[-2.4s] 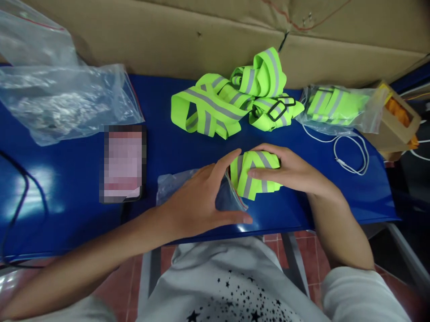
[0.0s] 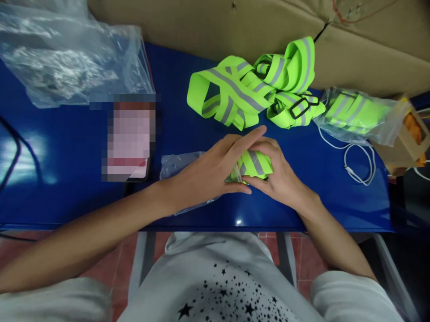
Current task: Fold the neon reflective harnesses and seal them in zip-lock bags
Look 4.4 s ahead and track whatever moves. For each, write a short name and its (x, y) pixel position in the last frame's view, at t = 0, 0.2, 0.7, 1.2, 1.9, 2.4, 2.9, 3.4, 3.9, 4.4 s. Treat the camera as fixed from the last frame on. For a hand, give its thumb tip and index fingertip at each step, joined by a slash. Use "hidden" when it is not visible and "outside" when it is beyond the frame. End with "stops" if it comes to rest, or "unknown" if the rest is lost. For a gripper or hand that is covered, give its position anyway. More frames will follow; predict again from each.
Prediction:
neon reflective harness: (253, 165) (252, 167) (245, 183) (250, 172) (241, 179) (241, 190) (226, 173) (233, 197) (226, 191) (225, 186)
clear zip-lock bag: (185, 166) (180, 166) (176, 161) (175, 170) (175, 158) (229, 192) (225, 175) (232, 188) (226, 187) (225, 179)
left hand: (250, 184)/(262, 130) (248, 187)/(265, 133) (243, 197)/(263, 129) (248, 207)/(265, 141) (241, 192)/(259, 125) (253, 219)/(256, 182) (261, 183)/(257, 155) (252, 166)/(253, 148) (224, 166)/(206, 177) (226, 164)/(234, 155)
right hand: (242, 182)/(247, 149) (244, 180)/(244, 151) (237, 194)/(233, 180) (251, 158)/(254, 143) (245, 188)/(239, 187) (242, 197)/(233, 188) (250, 221)/(239, 169) (263, 174)/(265, 137) (261, 191)/(267, 189) (255, 179)/(251, 174)

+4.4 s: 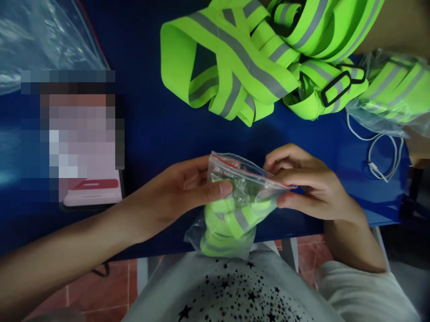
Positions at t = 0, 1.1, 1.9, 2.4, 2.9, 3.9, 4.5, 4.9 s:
neon reflective harness: (235, 219) (232, 215) (238, 227) (235, 233) (234, 237) (231, 243) (242, 231) (235, 191)
clear zip-lock bag: (234, 207) (230, 205) (235, 218) (233, 224) (232, 228) (229, 237) (242, 223) (232, 175)
left hand: (235, 189)/(243, 166) (226, 161)/(235, 161) (230, 175)/(241, 172) (235, 184)/(244, 184) (233, 182)/(244, 185) (232, 191)/(243, 197) (248, 236)/(251, 177) (230, 193)/(196, 125)
right hand: (276, 209)/(268, 196) (274, 176)/(274, 174) (265, 187)/(270, 188) (258, 194)/(263, 195) (251, 197)/(258, 195) (237, 204)/(249, 207) (249, 198)/(253, 193) (284, 225)/(270, 131)

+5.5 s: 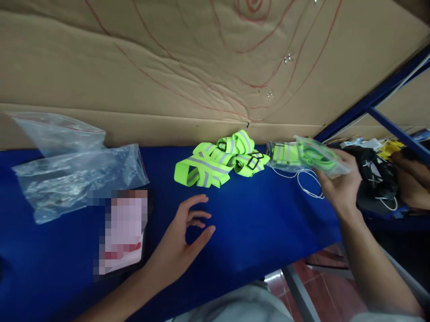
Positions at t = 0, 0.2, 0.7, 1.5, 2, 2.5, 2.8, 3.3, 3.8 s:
neon reflective harness: (318, 157) (309, 142) (291, 141) stops
clear zip-lock bag: (320, 157) (305, 141) (290, 141) stops
neon reflective harness: (205, 166) (205, 166) (205, 166) (217, 203) (229, 244) (221, 261) (219, 258) (224, 250) (221, 251)
left hand: (210, 224)/(204, 201) (212, 227)/(208, 204) (213, 229)/(216, 212) (209, 228)/(214, 207) (219, 240)/(221, 221) (208, 217)/(204, 208) (208, 210)/(213, 214) (212, 232)/(196, 187) (210, 226)/(215, 213)
right hand: (311, 167)/(322, 153) (310, 153)/(306, 140) (253, 167)/(248, 151) (230, 229)/(219, 218) (231, 203)/(229, 194) (243, 200)/(232, 184) (224, 244)/(216, 200) (235, 201)/(254, 214) (225, 224)/(225, 207)

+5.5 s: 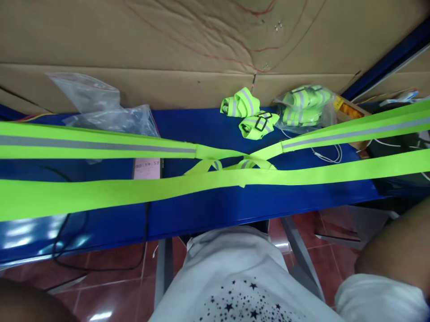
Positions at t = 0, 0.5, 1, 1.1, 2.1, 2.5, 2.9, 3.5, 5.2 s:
neon reflective harness: hidden hidden (228, 166) (231, 162) (225, 163) (225, 123) (211, 150) (224, 157) (218, 163)

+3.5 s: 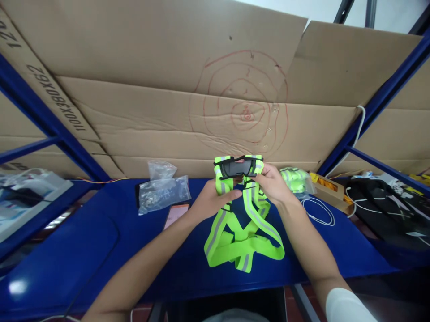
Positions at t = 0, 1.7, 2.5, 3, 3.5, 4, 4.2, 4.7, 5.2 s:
neon reflective harness: (241, 206) (238, 208) (236, 222) (229, 209) (233, 209) (228, 198) (228, 197) (231, 197) (228, 195)
left hand: (244, 191)/(243, 181) (247, 209)/(260, 201) (243, 197)/(247, 187) (226, 179)/(233, 178) (238, 195)/(237, 181) (219, 183)/(235, 185) (218, 174)/(235, 178) (235, 195)/(233, 177) (214, 175)/(232, 180)
right hand: (243, 175)/(238, 170) (245, 186)/(236, 175) (235, 193)/(229, 185) (232, 196)/(219, 183) (235, 192)/(229, 178) (235, 181)/(228, 177) (238, 182)/(228, 181) (230, 191)/(227, 176) (230, 184)/(220, 178)

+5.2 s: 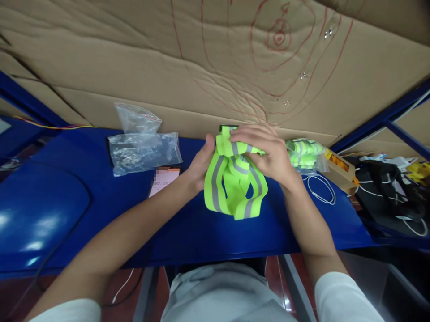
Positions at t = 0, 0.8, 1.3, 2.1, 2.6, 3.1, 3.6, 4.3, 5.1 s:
neon reflective harness: (235, 168) (235, 167) (238, 153) (225, 148) (172, 96) (208, 131) (249, 183) (249, 186) (264, 170)
clear zip-lock bag: (144, 152) (144, 152) (144, 152) (144, 152) (144, 152) (144, 152) (144, 152) (144, 152) (209, 153)
left hand: (218, 135)/(241, 147) (234, 169)/(234, 129) (227, 140)/(239, 134) (229, 135)/(230, 131) (184, 97)/(180, 58) (219, 140)/(210, 102) (259, 189)/(242, 165) (244, 186)/(224, 160) (227, 165)/(224, 133)
right hand: (241, 152)/(227, 141) (231, 167)/(227, 144) (236, 153)/(233, 129) (234, 168)/(218, 148) (183, 194)/(176, 178) (220, 169)/(208, 161) (253, 184)/(249, 169) (248, 186)/(249, 178) (264, 167)/(267, 163)

